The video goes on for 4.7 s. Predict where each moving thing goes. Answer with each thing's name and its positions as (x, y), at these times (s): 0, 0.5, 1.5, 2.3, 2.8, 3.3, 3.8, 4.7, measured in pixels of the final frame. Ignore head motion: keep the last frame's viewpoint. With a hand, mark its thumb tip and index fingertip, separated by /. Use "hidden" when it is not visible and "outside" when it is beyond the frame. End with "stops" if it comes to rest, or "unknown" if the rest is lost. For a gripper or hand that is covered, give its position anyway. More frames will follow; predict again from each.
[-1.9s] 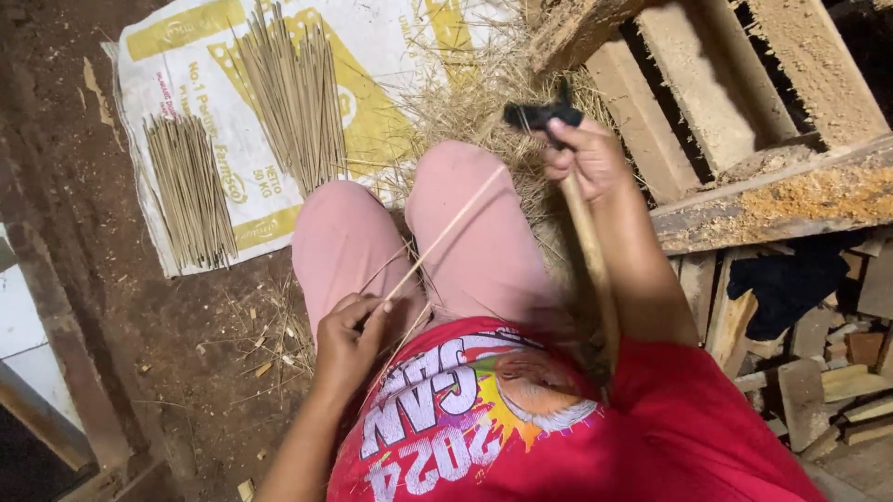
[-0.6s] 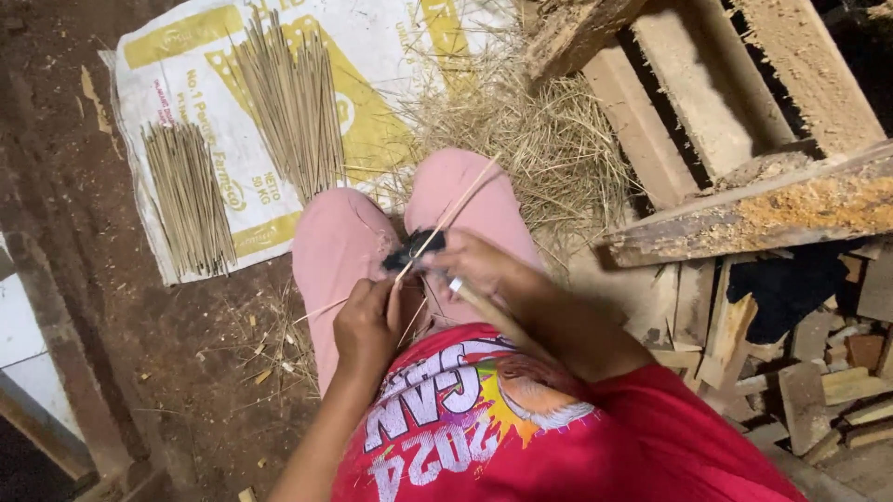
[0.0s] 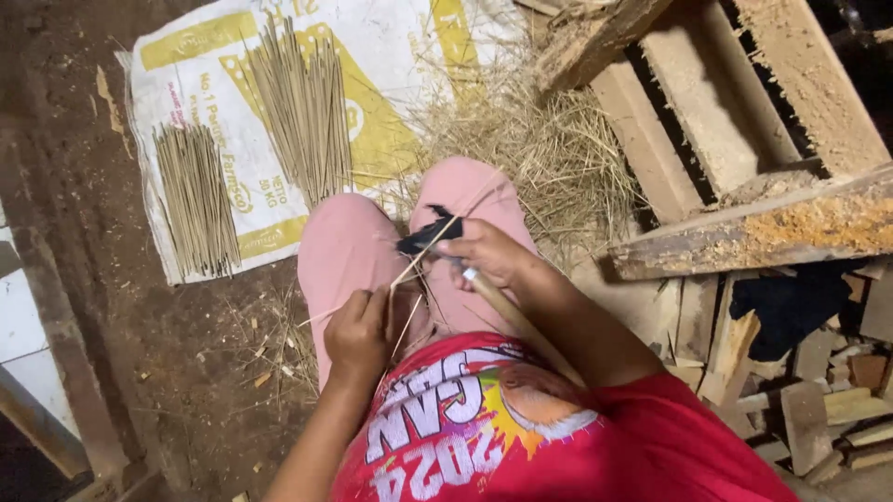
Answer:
knife with long wooden handle: (508, 311) (494, 317) (564, 278) (530, 294) (509, 292) (530, 274) (539, 266) (543, 262)
thin bamboo stick: (444, 231) (407, 277) hidden (397, 252) (434, 231) (432, 246) (441, 237) (435, 252)
left hand: (387, 293)/(386, 292) (404, 291)/(404, 291) (377, 306)/(393, 308) (279, 320)/(287, 283) (392, 302)/(393, 302) (389, 315)/(393, 313) (393, 313)/(396, 311) (393, 320)/(401, 314)
right hand: (443, 246)/(435, 236) (427, 256)/(423, 248) (524, 178)/(522, 170) (479, 201)/(479, 202) (441, 236)/(431, 210) (475, 188)/(476, 184) (493, 174)/(491, 171) (496, 170)/(493, 161)

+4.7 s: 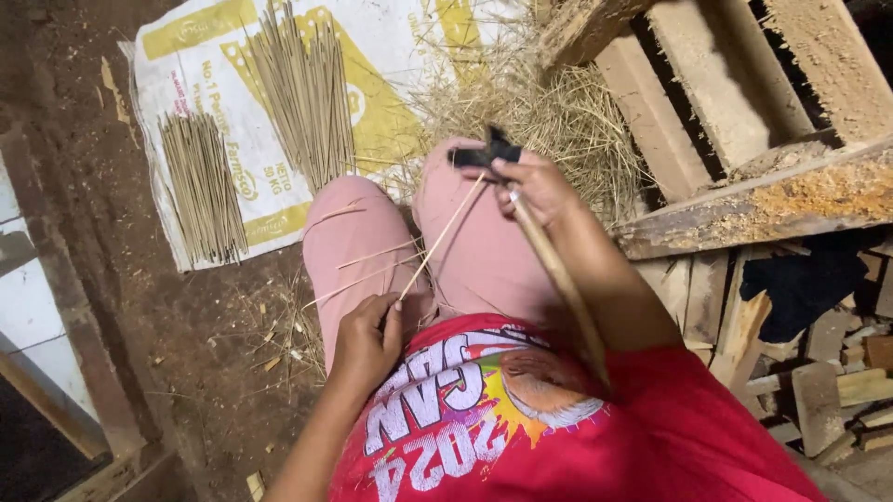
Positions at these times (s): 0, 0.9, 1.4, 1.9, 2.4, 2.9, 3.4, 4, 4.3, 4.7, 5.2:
knife with long wooden handle: (546, 251) (534, 258) (511, 288) (488, 322) (510, 303) (537, 289) (514, 297) (553, 258) (494, 322) (536, 279) (484, 321)
thin bamboo stick: (438, 241) (435, 238) (432, 240) (407, 284) (400, 292) (400, 297) (420, 259) (451, 230) (447, 227) (447, 230) (445, 216)
left hand: (396, 308)/(404, 303) (396, 312)/(410, 297) (390, 312)/(407, 299) (404, 298)/(409, 293) (400, 300)/(400, 301) (398, 309)/(396, 306) (407, 297)/(424, 293) (389, 317)/(398, 312) (404, 292)/(409, 292) (393, 305)/(395, 304) (403, 293)/(403, 293)
right hand: (498, 160)/(496, 150) (459, 166)/(468, 161) (456, 217)/(474, 148) (424, 278)/(423, 275) (446, 234)/(442, 231) (481, 202)/(482, 197) (452, 214)/(443, 212) (497, 169)/(493, 164) (427, 267)/(421, 262) (485, 190)/(470, 168) (421, 274)/(423, 272)

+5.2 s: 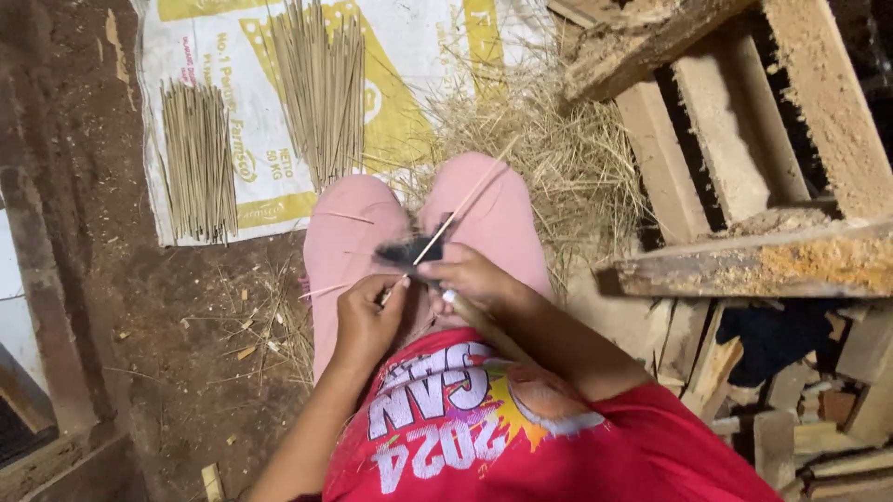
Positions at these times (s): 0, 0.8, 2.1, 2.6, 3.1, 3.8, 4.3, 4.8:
knife with long wooden handle: (481, 323) (492, 313) (389, 205) (334, 205) (386, 146) (506, 219) (485, 270) (467, 318)
thin bamboo stick: hidden hidden hidden hidden hidden hidden (352, 253) (405, 224)
left hand: (404, 286)/(404, 286) (390, 284)/(388, 289) (232, 248)/(230, 241) (217, 190)/(195, 180) (244, 166)/(221, 152) (298, 163)/(309, 175) (297, 352)/(312, 342) (350, 311)/(350, 306)
right hand: (424, 269)/(425, 267) (430, 252)/(422, 246) (293, 131)/(296, 139) (275, 174)/(282, 171) (311, 95)/(318, 98) (475, 129)/(469, 126) (445, 178)/(429, 186) (402, 246)/(398, 232)

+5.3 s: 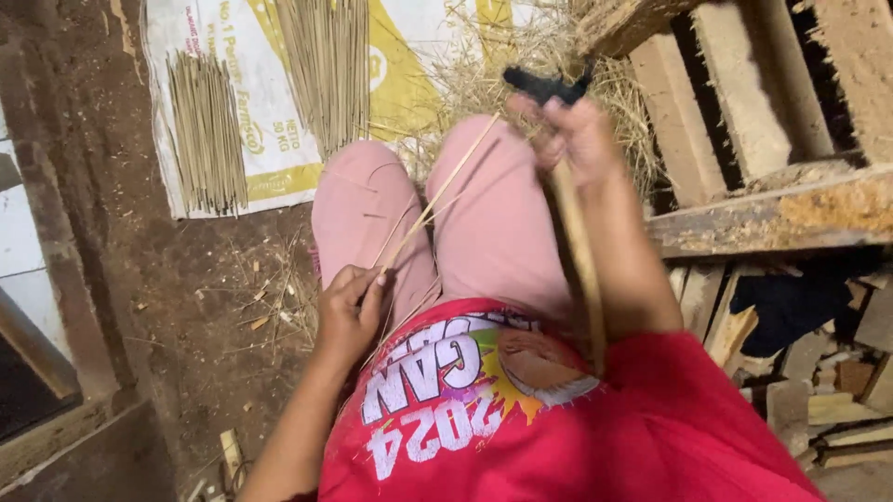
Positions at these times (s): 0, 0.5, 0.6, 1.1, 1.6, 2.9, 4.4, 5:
knife with long wooden handle: (579, 237) (595, 240) (557, 264) (481, 298) (583, 245) (504, 306) (567, 245) (573, 244)
thin bamboo stick: (441, 192) (462, 203) (455, 216) (459, 177) (446, 194) (456, 189) (468, 196) (451, 200)
left hand: (380, 280)/(386, 271) (388, 295)/(398, 288) (393, 288)/(403, 284) (399, 257)/(400, 252) (388, 279)/(394, 273) (410, 279)/(423, 275) (404, 278)/(401, 276) (394, 280)/(399, 273)
right hand: (552, 100)/(557, 100) (570, 108)/(569, 106) (508, 152)/(513, 150) (419, 246)/(412, 235) (570, 125)/(580, 128) (420, 256)/(424, 255) (520, 148)/(517, 141) (537, 128)/(547, 136)

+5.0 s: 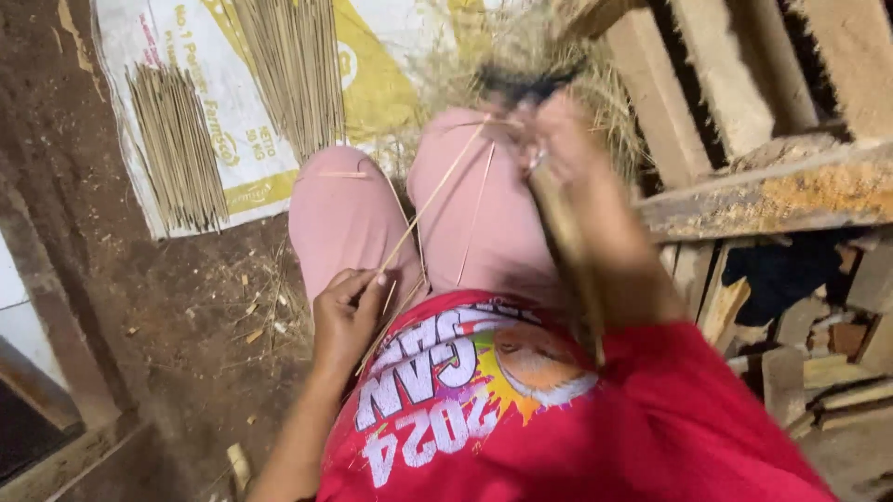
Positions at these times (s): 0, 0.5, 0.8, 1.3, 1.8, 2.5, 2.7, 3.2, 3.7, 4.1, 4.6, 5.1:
knife with long wooden handle: (565, 230) (575, 235) (515, 268) (494, 287) (490, 282) (530, 252) (523, 260) (501, 297) (531, 268) (550, 259) (553, 260) (539, 252)
thin bamboo stick: (435, 194) (431, 202) (438, 191) (429, 196) (426, 197) (420, 211) (414, 229) (412, 252) (414, 264) (417, 275) (281, 240) (398, 213)
left hand: (382, 282)/(387, 274) (377, 285)/(377, 279) (389, 276)/(389, 273) (383, 281)/(382, 280) (376, 275)/(373, 273) (359, 279)/(358, 280) (388, 273)/(382, 255) (408, 265)/(412, 266) (412, 271)/(418, 285) (413, 285)/(432, 295) (290, 239)/(308, 234) (300, 270)/(291, 240)
right hand: (521, 109)/(532, 117) (531, 109)/(532, 104) (434, 199)/(426, 183) (416, 231)/(405, 218) (418, 221)/(410, 212) (467, 167)/(459, 156) (462, 179)/(457, 173) (434, 239)/(433, 234) (474, 178)/(470, 175) (511, 156)/(506, 150) (518, 175)/(504, 165) (493, 154)/(488, 163)

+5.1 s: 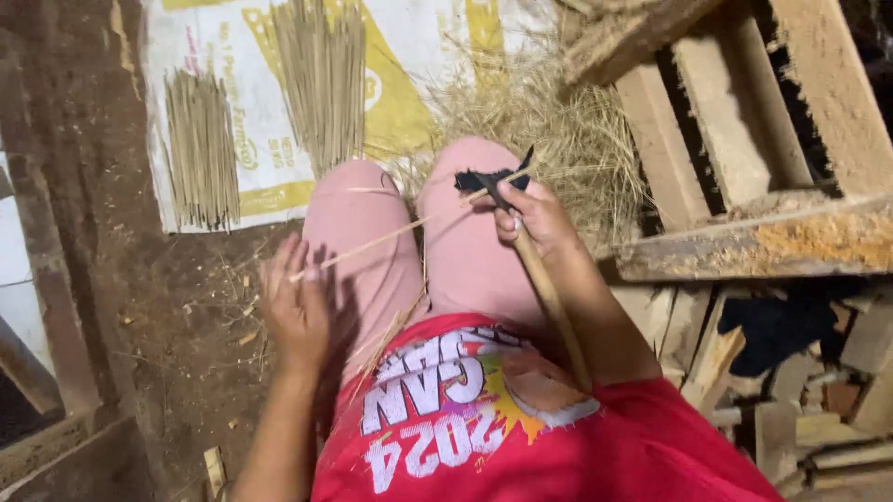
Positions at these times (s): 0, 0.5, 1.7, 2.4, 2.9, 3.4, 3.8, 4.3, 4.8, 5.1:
knife with long wooden handle: (540, 275) (530, 282) (551, 258) (503, 299) (502, 302) (512, 300) (494, 322) (479, 311) (484, 288) (472, 290)
thin bamboo stick: (410, 226) (453, 206) (441, 232) (440, 225) (439, 224) (443, 228) (444, 233) (410, 228) (393, 221) (409, 205)
left hand: (314, 267)/(310, 238) (394, 264)/(393, 254) (392, 293)/(396, 291) (397, 290)/(401, 286) (396, 292)/(404, 278) (399, 295)/(413, 285) (398, 300)/(413, 289) (366, 297)/(387, 287) (349, 297)/(359, 286) (350, 300)/(354, 295)
right hand: (505, 179)/(499, 188) (485, 189)/(481, 183) (515, 156)/(515, 153) (438, 235)/(432, 222) (437, 237)/(431, 232) (441, 227)/(444, 221) (427, 260)/(433, 269) (405, 254)/(408, 266) (416, 214)/(417, 209) (405, 229)/(407, 232)

